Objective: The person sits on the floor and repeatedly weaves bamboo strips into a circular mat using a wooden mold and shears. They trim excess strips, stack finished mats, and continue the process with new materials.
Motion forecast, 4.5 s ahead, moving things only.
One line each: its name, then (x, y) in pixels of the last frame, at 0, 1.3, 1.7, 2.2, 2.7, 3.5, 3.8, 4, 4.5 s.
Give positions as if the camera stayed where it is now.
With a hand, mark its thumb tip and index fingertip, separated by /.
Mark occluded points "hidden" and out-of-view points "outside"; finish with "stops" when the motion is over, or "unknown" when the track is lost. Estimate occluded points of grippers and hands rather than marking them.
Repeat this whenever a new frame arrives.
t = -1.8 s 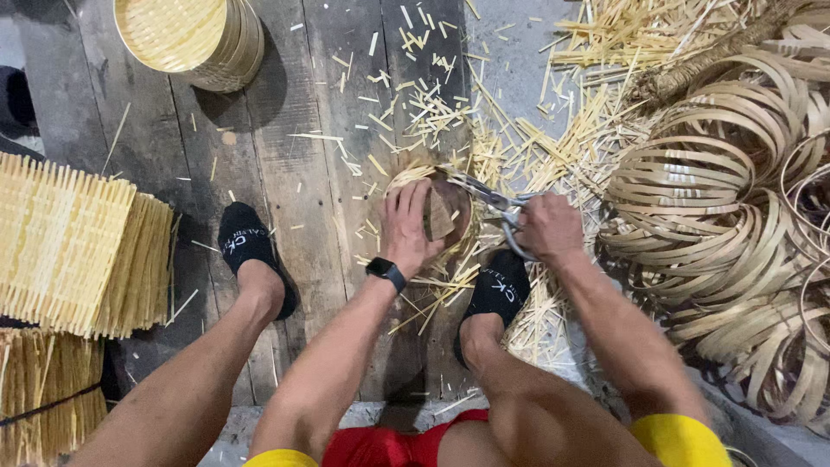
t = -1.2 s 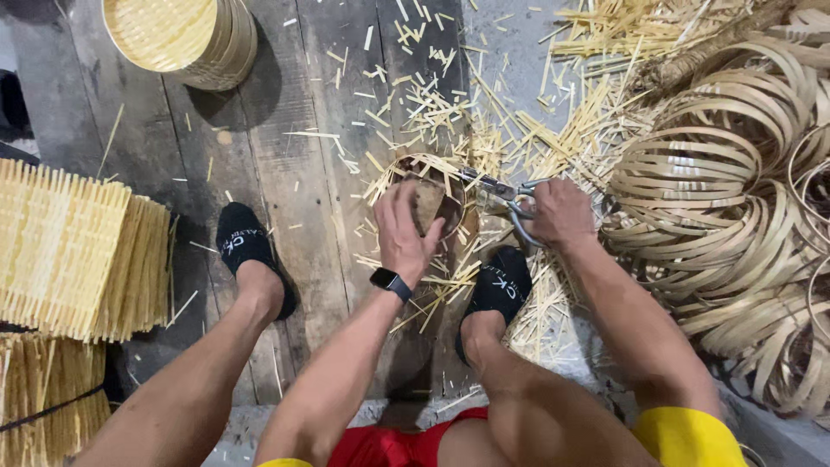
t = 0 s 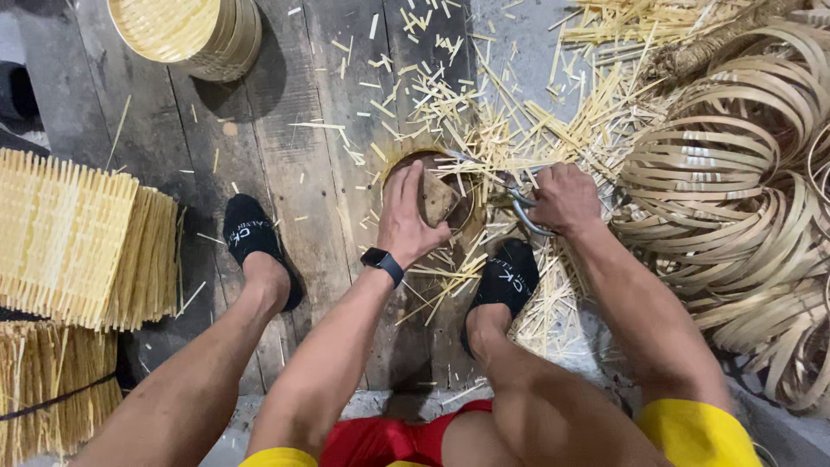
large metal shears: (508, 184) (507, 182) (507, 162) (562, 150) stops
round wooden mold with block handle: (434, 196) (432, 196) (431, 203) (446, 216) (449, 218) (441, 202) (441, 209) (441, 208) (455, 221)
round woven bamboo tray: (428, 195) (426, 196) (427, 201) (447, 209) (451, 211) (441, 206) (441, 209) (441, 208) (448, 192)
left hand: (444, 224)/(416, 162) (434, 234)/(422, 170) (420, 240)/(431, 184) (437, 168)/(433, 159) (433, 167)/(430, 162) (407, 220)/(416, 219) (421, 234)/(423, 228) (422, 232)/(425, 229) (441, 198)/(436, 176)
right hand: (526, 196)/(547, 180) (520, 201)/(549, 184) (521, 193)/(543, 190) (477, 198)/(484, 185) (479, 196)/(489, 191) (481, 222)/(478, 225) (475, 227)/(478, 232) (473, 225)/(477, 227) (437, 245)/(470, 202)

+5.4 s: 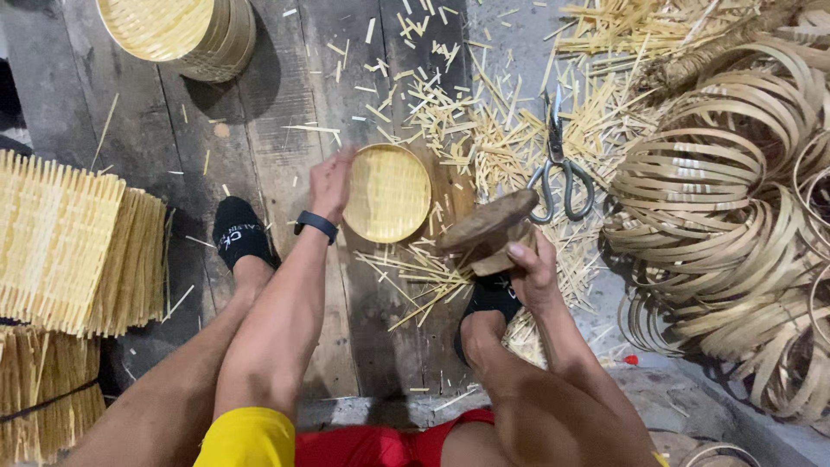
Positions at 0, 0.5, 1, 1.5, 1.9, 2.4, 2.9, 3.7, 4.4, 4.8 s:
round wooden mold with block handle: (490, 231) (459, 261) (463, 259) (466, 257) (436, 244) (403, 205) (399, 206) (397, 206) hidden hidden
round woven bamboo tray: (386, 193) (380, 186) outside outside outside stops
woven bamboo mat: (49, 241) (49, 241) (49, 241) (49, 241) (49, 241) (49, 241) (49, 241) (22, 239) (357, 202) (396, 193)
left hand: (348, 145)/(353, 168) (419, 215)/(411, 195) (192, 70)/(200, 57) (166, 54)/(176, 44) (339, 170)/(334, 156) (269, 182)/(240, 155) (94, 241)/(67, 231) (88, 255)/(42, 229) (344, 253)/(367, 233) (349, 217)/(326, 193)
right hand: (516, 249)/(507, 225) (481, 278)/(477, 253) (489, 274)/(479, 244) (492, 272)/(484, 243) (464, 257)/(456, 214) (435, 216)/(434, 215) (443, 245)/(437, 253) (448, 252)/(436, 252) (482, 202)/(459, 203) (446, 207)/(454, 203)

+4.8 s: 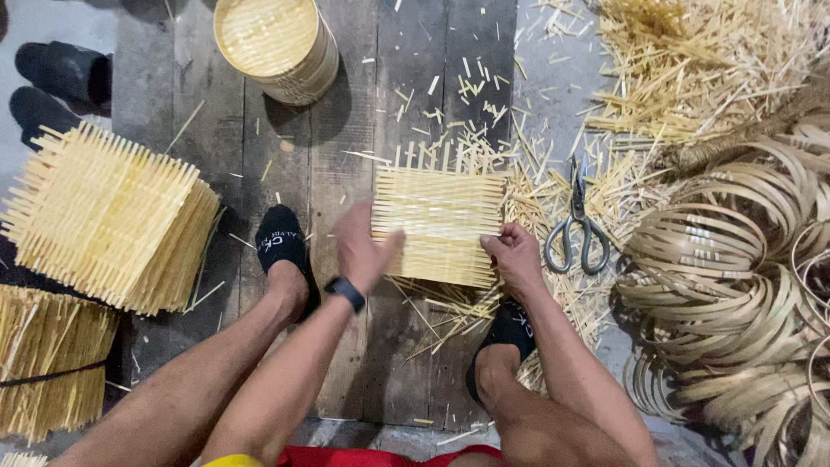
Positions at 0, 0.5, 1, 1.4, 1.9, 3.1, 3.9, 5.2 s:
thin bamboo hoop: hidden hidden hidden outside outside (479, 411) (426, 285) (430, 243)
left hand: (394, 234)/(377, 211) (398, 229)/(394, 223) (393, 236)/(389, 233) (386, 231)/(370, 214) (440, 220)/(425, 196) (434, 227)/(427, 298) (388, 200)/(383, 228) (391, 235)/(383, 225)
right hand: (483, 239)/(490, 237) (486, 240)/(497, 237) (478, 243)/(485, 240) (734, 286)/(747, 284) outside (437, 308)/(450, 299) (503, 232)/(482, 253) (476, 231)/(481, 230)

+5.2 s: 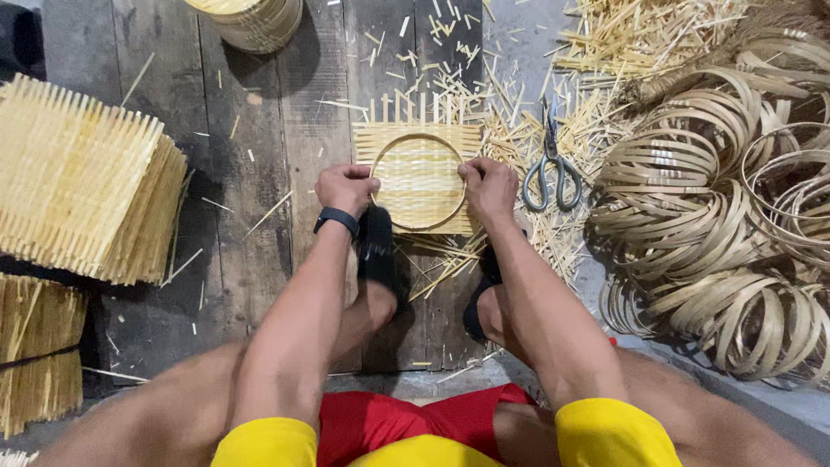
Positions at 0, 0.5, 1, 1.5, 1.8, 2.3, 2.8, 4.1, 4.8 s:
large metal shears: (550, 156) (550, 156) (550, 156) (550, 156) (550, 156) (550, 156) (550, 156) (499, 181) (487, 173)
round wooden mold with block handle: hidden hidden hidden hidden hidden hidden (432, 172) (455, 170) (451, 179)
woven bamboo mat: (418, 175) (418, 175) (414, 170) (433, 166) (419, 171) (422, 177) (440, 191) (448, 172) (446, 182)
thin bamboo hoop: (419, 182) (418, 182) (413, 176) (423, 169) (418, 164) (422, 172) hidden hidden hidden
left hand: (377, 182)/(367, 171) (375, 183)/(367, 174) (389, 147)/(380, 140) (415, 127)/(415, 122) (416, 122)/(412, 129) (415, 120)/(405, 138) (414, 220)/(423, 213) (460, 198)/(441, 136) (434, 215)/(472, 153)
right hand: (463, 167)/(467, 166) (461, 170)/(467, 167) (409, 218)/(426, 156) (394, 222)/(399, 171) (417, 145)/(429, 122) (437, 113)/(433, 130) (571, 202)/(579, 206) (523, 185)/(538, 176) (506, 183)/(527, 165)

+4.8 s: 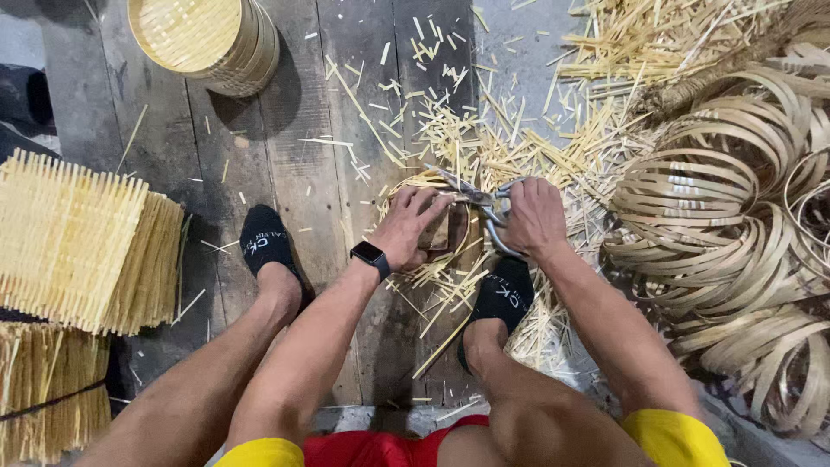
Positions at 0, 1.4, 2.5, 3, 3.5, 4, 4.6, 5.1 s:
large metal shears: (485, 200) (495, 211) (500, 202) (495, 196) (491, 196) (494, 204) (497, 189) (556, 170)
left hand: (419, 260)/(453, 196) (440, 255)/(448, 203) (448, 237)/(397, 181) (441, 245)/(426, 179) (420, 250)/(455, 206) (428, 258)/(455, 211) (414, 258)/(456, 216) (418, 179)/(414, 187)
right hand: (499, 217)/(523, 196) (513, 218)/(530, 200) (516, 221)/(536, 200) (507, 220)/(535, 201) (503, 215)/(534, 203) (526, 222)/(537, 212) (514, 204)/(531, 206) (484, 213)/(494, 200)

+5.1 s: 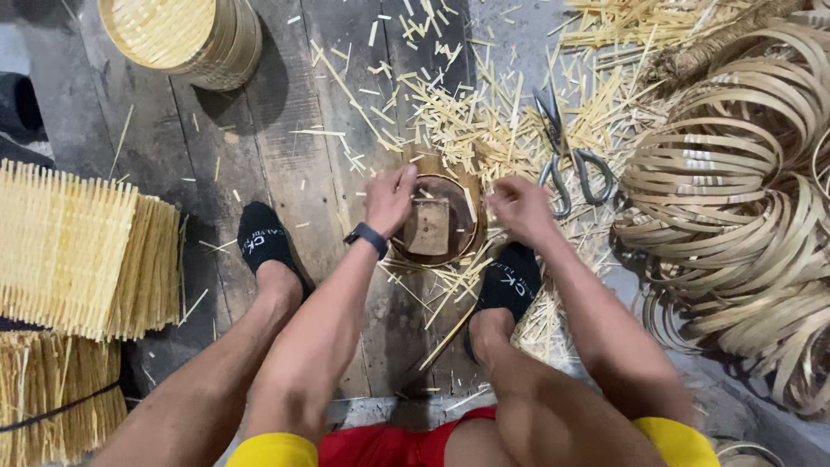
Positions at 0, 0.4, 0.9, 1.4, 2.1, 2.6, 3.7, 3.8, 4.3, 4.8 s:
round wooden mold with block handle: (429, 223) (429, 223) (429, 223) (437, 224) (429, 225) (446, 208) (469, 250) (468, 248) (460, 249) (395, 220)
woven bamboo mat: (432, 221) (442, 225) (437, 222) (440, 224) (424, 223) (431, 185) (165, 7) outside outside outside
left hand: (413, 167)/(411, 176) (441, 177)/(439, 178) (388, 202)/(385, 202) (398, 217)/(391, 217) (409, 238)/(410, 232) (399, 195)/(409, 195) (192, 88)/(198, 64) (165, 64)/(172, 47) (185, 71)/(161, 30) (369, 202)/(367, 188)
right hand: (485, 200)/(495, 185) (470, 206)/(478, 203) (518, 177)/(526, 177) (482, 216)/(483, 217) (468, 228)/(477, 224) (457, 219)/(467, 208) (502, 254)/(479, 247) (503, 253)/(480, 246) (497, 253)/(473, 247) (444, 206)/(436, 211)

